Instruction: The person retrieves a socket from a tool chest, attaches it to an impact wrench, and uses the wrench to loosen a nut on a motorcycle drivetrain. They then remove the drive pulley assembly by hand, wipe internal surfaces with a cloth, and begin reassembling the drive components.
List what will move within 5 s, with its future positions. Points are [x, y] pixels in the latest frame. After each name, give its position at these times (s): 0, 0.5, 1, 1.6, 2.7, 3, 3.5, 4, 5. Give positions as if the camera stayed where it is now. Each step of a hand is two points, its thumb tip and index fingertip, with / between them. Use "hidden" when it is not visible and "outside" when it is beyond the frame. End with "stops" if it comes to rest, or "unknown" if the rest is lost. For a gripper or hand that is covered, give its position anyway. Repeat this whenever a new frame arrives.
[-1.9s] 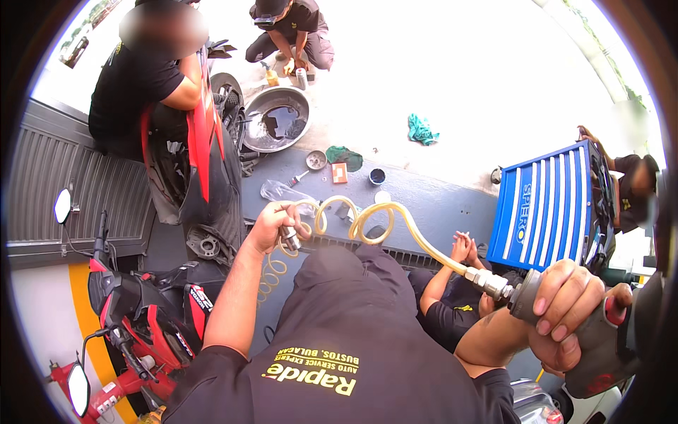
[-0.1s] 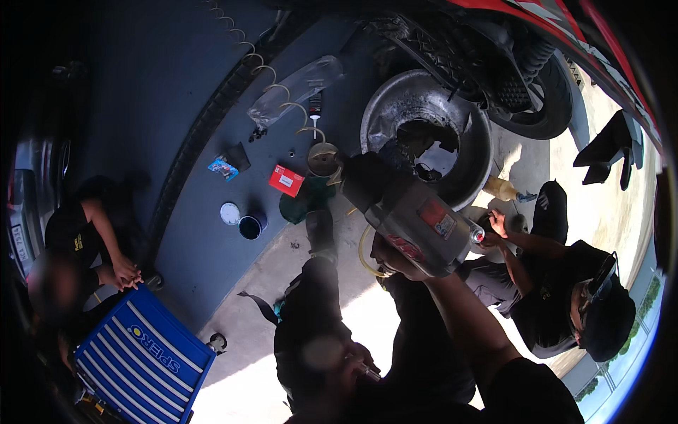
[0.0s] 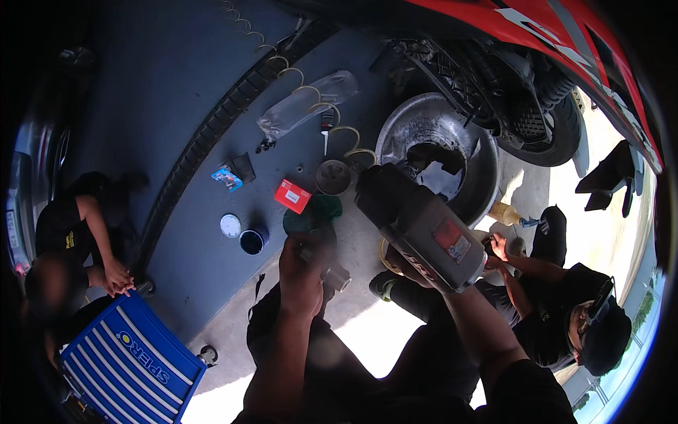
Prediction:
grey and red pneumatic impact wrench: [422, 228] [412, 163] [405, 173] [334, 127] [320, 134] [323, 135] [321, 142] [326, 131] [370, 84]
chrome socket: [337, 279] [348, 102] [360, 109] [293, 57] [302, 77] [305, 76] [310, 75] [344, 76] [409, 48]
yellow coiled air hose: [297, 85] [279, 57] [281, 55] [267, 31] [287, 63] [278, 79] [294, 61] [340, 52] [305, 34]
left hand: [329, 253]/[322, 249] [342, 79]/[339, 82] [360, 83]/[354, 85] [313, 56]/[313, 62] [310, 74]/[311, 77] [317, 76]/[320, 79] [317, 78]/[325, 85] [330, 70]/[346, 81] unknown
right hand: [400, 258]/[391, 235] [410, 189]/[396, 168] [409, 191]/[396, 171] [324, 163]/[325, 135] [320, 185]/[311, 153] [335, 190]/[313, 146] [310, 169]/[323, 133] [319, 155]/[339, 128] [356, 94]/[381, 86]

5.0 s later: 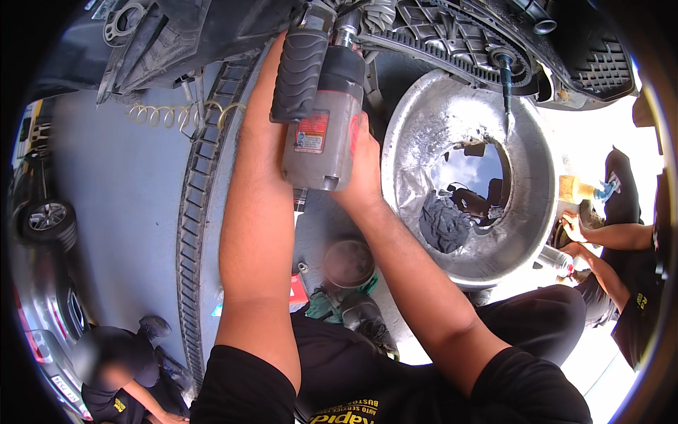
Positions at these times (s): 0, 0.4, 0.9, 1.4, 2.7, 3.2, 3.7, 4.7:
grey and red pneumatic impact wrench: [323, 122] [323, 133] [324, 135] [319, 132] [166, 223] [211, 220] [220, 230] [216, 247]
chrome socket: [346, 28] [345, 30] [345, 31] [346, 30] [156, 191] [217, 196] [219, 198] [224, 203]
yellow coiled air hose: [175, 116] [180, 113] [180, 110] [179, 110] [172, 106] [157, 165] [157, 142] [151, 173]
metal clutch pulley assembly: [561, 238] [561, 238] [561, 238] [561, 238] [561, 238] [561, 238] [561, 238] [593, 250]
right hand: [310, 151]/[341, 115] [313, 154]/[340, 118] [314, 155]/[341, 118] [310, 157]/[334, 120] [501, 240]/[484, 205] [550, 299]/[548, 283] [523, 301]/[517, 300] [604, 260]/[612, 250]

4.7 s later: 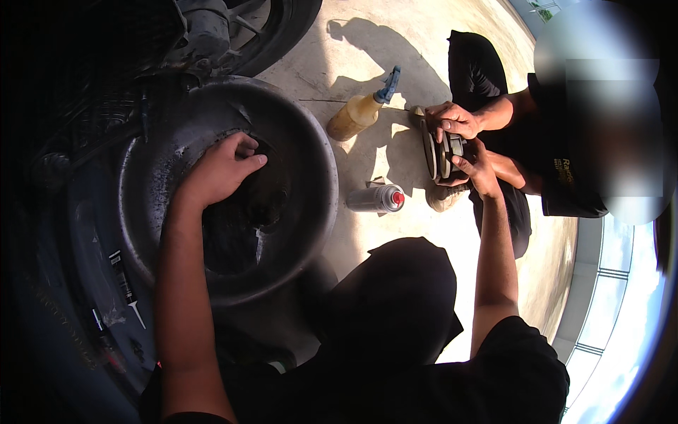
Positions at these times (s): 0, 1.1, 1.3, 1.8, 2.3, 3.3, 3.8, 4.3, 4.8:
metal clutch pulley assembly: [445, 151] [205, 135] [152, 165] [110, 206] [95, 211] [112, 212] [116, 176] [128, 170] [131, 159]
black toothed drive belt: [100, 146] [100, 146] [100, 146] [100, 146] [100, 146] [136, 106] [127, 131] [115, 137] [110, 122]
left hand: [262, 160]/[252, 148] [151, 237]/[188, 185] [97, 249]/[117, 193] [76, 286]/[83, 224] [68, 276]/[69, 218] [75, 268]/[78, 219] [72, 215]/[92, 186] [82, 201]/[101, 191] [98, 184]/[98, 198]
right hand: [456, 153]/[468, 135] [168, 131]/[175, 134] [111, 200]/[153, 149] [86, 244]/[119, 187] [119, 182]/[128, 161] [168, 109]/[172, 88] [161, 166]/[155, 135] [146, 187]/[140, 151] [137, 181]/[137, 146]

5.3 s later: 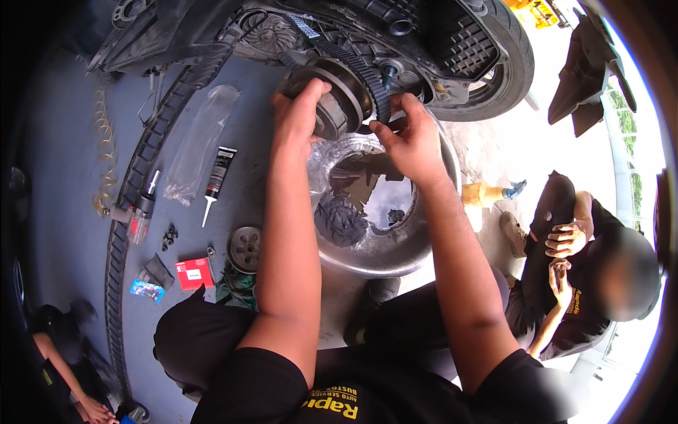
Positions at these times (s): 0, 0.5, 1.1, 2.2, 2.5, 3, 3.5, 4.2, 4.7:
metal clutch pulley assembly: [331, 99] [318, 83] [308, 88] [322, 93] [337, 104] [350, 104] [343, 99] [336, 99] [341, 111]
black toothed drive belt: [355, 64] [359, 62] [353, 64] [347, 64] [336, 65] [345, 60] [329, 63] [321, 66] [314, 76]
left hand: [327, 84]/[307, 87] [299, 60]/[310, 73] [276, 74]/[309, 69] [297, 71]/[324, 76] [330, 76]/[337, 87] [346, 88]/[333, 91] [310, 69]/[312, 79] [295, 53]/[316, 71] [295, 65]/[310, 74]
right hand: [374, 126]/[391, 106] [380, 118]/[394, 97] [366, 104]/[377, 86] [360, 101]/[373, 78] [359, 110]/[369, 90] [380, 110]/[384, 90] [342, 133]/[383, 97] [333, 121]/[383, 86] [334, 137]/[384, 109]

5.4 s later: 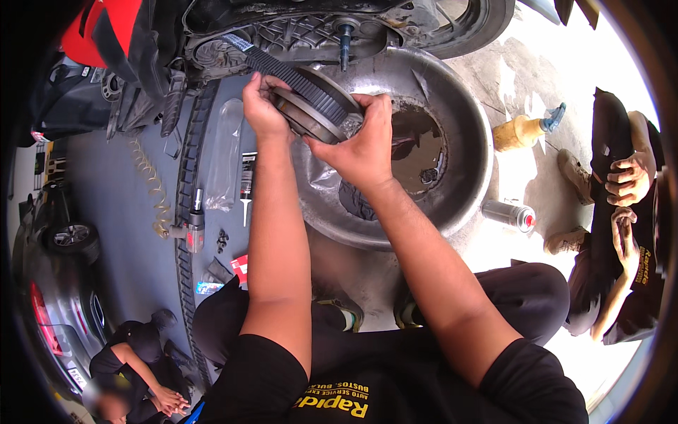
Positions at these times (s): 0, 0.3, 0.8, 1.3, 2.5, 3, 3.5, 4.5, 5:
metal clutch pulley assembly: [315, 108] [314, 109] [335, 93] [349, 79] [340, 59] [342, 58] [341, 61] [342, 59] [346, 58]
black toothed drive belt: [291, 77] [285, 78] [289, 63] [292, 52] [273, 46] [275, 43] [273, 51] stops
left hand: [252, 76]/[281, 82] [257, 76]/[288, 82] [282, 75]/[293, 73] [314, 59]/[327, 65] [293, 37]/[312, 51] [300, 34]/[318, 39] [301, 38]/[319, 41] [298, 35]/[313, 47] [298, 27]/[325, 38]
right hand: [315, 138]/[358, 99] [318, 141]/[354, 104] [339, 124]/[375, 86] [357, 105]/[377, 58] [358, 59]/[374, 79] [345, 51]/[372, 70] [357, 46]/[364, 68] [364, 42]/[359, 52] [341, 78]/[385, 49]

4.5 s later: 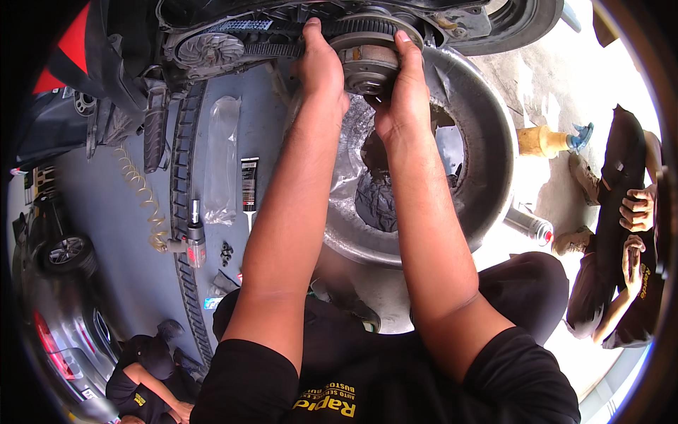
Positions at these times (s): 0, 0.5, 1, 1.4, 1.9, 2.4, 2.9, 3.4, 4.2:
metal clutch pulley assembly: [367, 55] [376, 55] [369, 57] [381, 70] [365, 53] [374, 44] [375, 39] stops
black toothed drive belt: [278, 40] [278, 42] [268, 47] [277, 38] [289, 28] [285, 45] stops
left hand: [312, 23]/[327, 37] [317, 13]/[344, 26] [281, 39]/[303, 33] [292, 36]/[312, 38] [298, 42]/[320, 39] [305, 44]/[304, 52] [372, 32]/[369, 48] [353, 88]/[333, 82] [303, 272]/[276, 234]
right hand: [403, 39]/[388, 47] [371, 82]/[426, 50] [380, 83]/[416, 53] [397, 82]/[423, 65] [391, 79]/[417, 50] [399, 62]/[404, 73] [431, 66]/[421, 75] [362, 98]/[363, 103] [334, 169]/[343, 153]

